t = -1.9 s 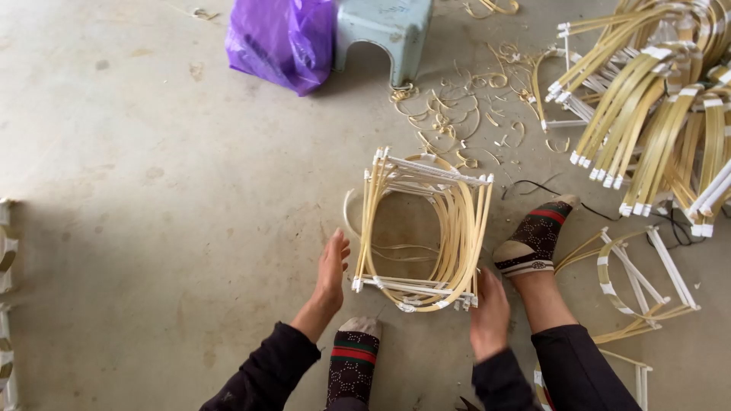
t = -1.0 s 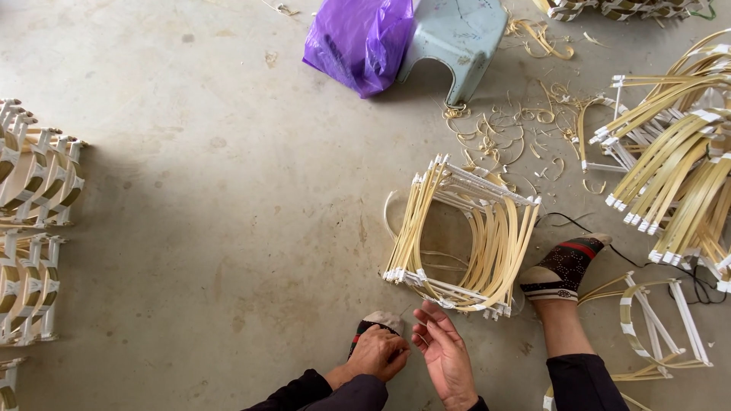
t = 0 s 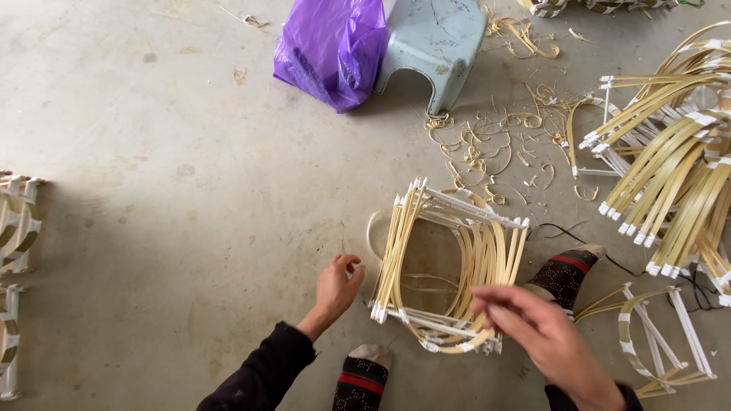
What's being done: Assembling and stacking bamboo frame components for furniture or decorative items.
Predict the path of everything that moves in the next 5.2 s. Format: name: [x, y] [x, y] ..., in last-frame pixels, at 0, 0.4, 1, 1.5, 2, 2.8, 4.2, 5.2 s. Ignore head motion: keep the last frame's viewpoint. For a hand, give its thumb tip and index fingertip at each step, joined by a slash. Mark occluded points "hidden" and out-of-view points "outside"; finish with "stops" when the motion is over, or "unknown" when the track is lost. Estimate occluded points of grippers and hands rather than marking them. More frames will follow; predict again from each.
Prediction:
white plastic tie strip: [409, 276] [379, 262] [382, 253] [353, 241] [387, 244] [407, 241] [410, 247] [404, 240]
left hand: [360, 268]/[357, 263] [374, 254]/[373, 253] [365, 248]/[369, 244] [309, 230]/[321, 223] [370, 242]/[380, 241] [415, 258]/[405, 265] [400, 261]/[409, 246] [381, 210]/[384, 234]
right hand: [500, 310]/[477, 292] [428, 257]/[426, 254] [416, 261]/[420, 256] [408, 262]/[411, 259] [434, 264]/[427, 259] [415, 251]/[409, 238] [416, 248]/[413, 256] [440, 234]/[432, 234]

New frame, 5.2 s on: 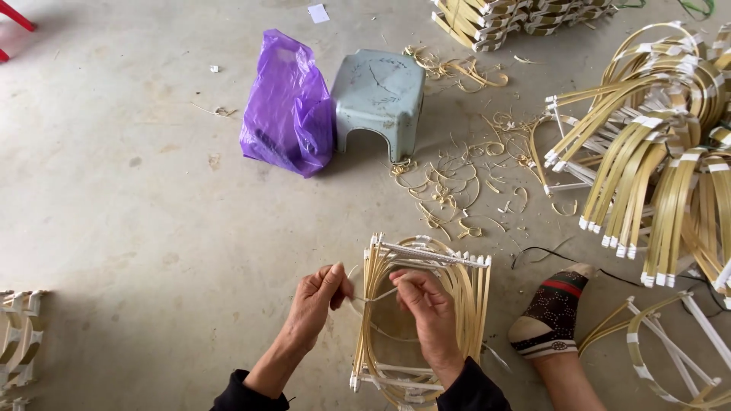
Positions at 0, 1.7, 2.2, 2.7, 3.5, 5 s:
white plastic tie strip: [496, 356] hidden hidden hidden [497, 344] [546, 326]
left hand: [343, 270]/[351, 294] [391, 279]/[393, 276] [391, 276]/[392, 274] [381, 316]/[371, 311] [433, 344]/[432, 330] [418, 326]/[415, 323]

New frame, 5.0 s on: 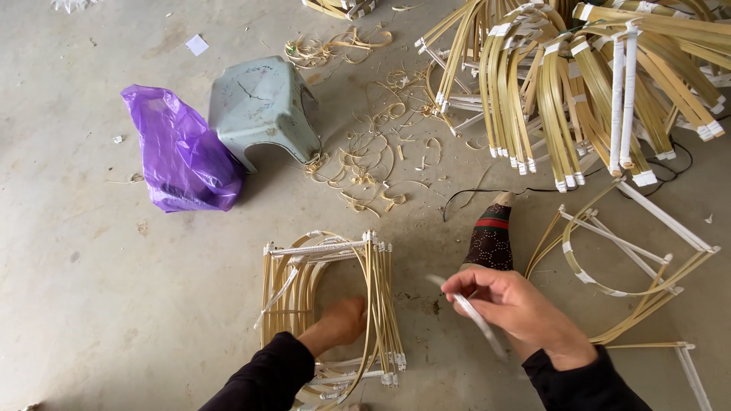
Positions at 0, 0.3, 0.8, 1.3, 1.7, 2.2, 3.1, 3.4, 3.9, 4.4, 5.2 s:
white plastic tie strip: [440, 288] [406, 301] [395, 311] [398, 307] [397, 311] [396, 300] [393, 300] [394, 302] [414, 299] [412, 299] [399, 298]
left hand: [364, 318]/[362, 316] [314, 309]/[318, 314] [389, 314]/[391, 315] [391, 329]/[399, 324] [392, 309]/[399, 316] [371, 340]/[393, 313] [363, 280]/[359, 316] [363, 285]/[354, 320] [409, 299]/[407, 313] [419, 311]/[412, 283] [392, 303]/[392, 305]
right hand: [459, 301]/[446, 295] [424, 294]/[426, 289] [405, 324]/[402, 310] [403, 294]/[394, 273] [411, 325]/[398, 298] [406, 299]/[395, 304] [417, 265]/[412, 272] [411, 263]/[408, 272] [429, 299]/[415, 287] [410, 301]/[406, 296] [406, 296]/[400, 292]

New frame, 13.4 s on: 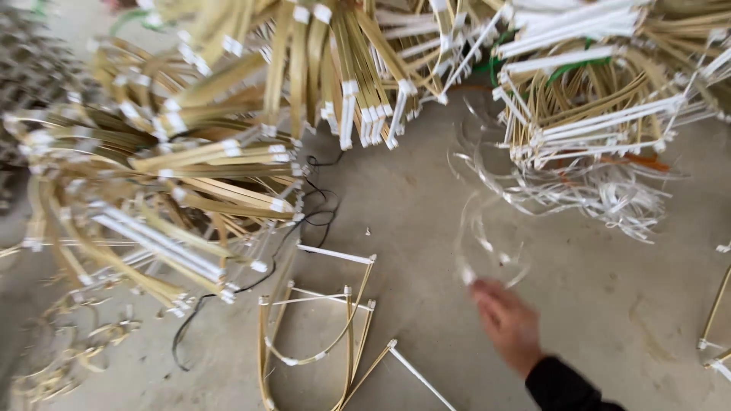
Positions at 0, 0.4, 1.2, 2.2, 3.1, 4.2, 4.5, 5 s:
long curly white plastic strips: [480, 245] outside outside outside outside outside outside outside
right hand: [477, 303]/[471, 290] outside outside outside outside/[256, 389] outside outside [328, 344]/[318, 314]

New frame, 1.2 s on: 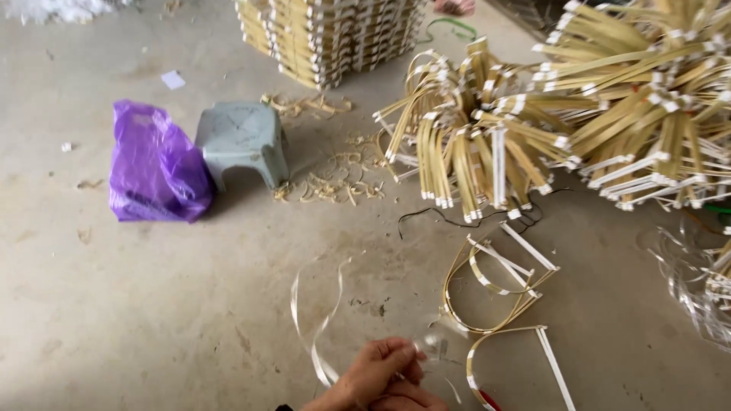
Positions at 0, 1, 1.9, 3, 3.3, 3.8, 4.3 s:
long curly white plastic strips: [326, 360] [420, 322] [366, 269] [400, 325] [398, 343] [380, 325] [373, 307]
arched bamboo frame with white crossbar: [511, 260] [511, 260] [511, 260] [511, 260] [511, 260] [511, 260] [498, 286]
left hand: [413, 352]/[421, 360] [400, 328]/[386, 285] [318, 328]/[320, 333] [376, 356]/[376, 353] [344, 340]/[341, 340] [344, 324]/[347, 325] [342, 308]/[344, 309]
right hand: outside/[378, 407] [452, 331]/[440, 327] [433, 314]/[455, 286] [478, 337]/[492, 292] [431, 338]/[424, 330] [513, 295]/[517, 275] [558, 283]/[550, 278]

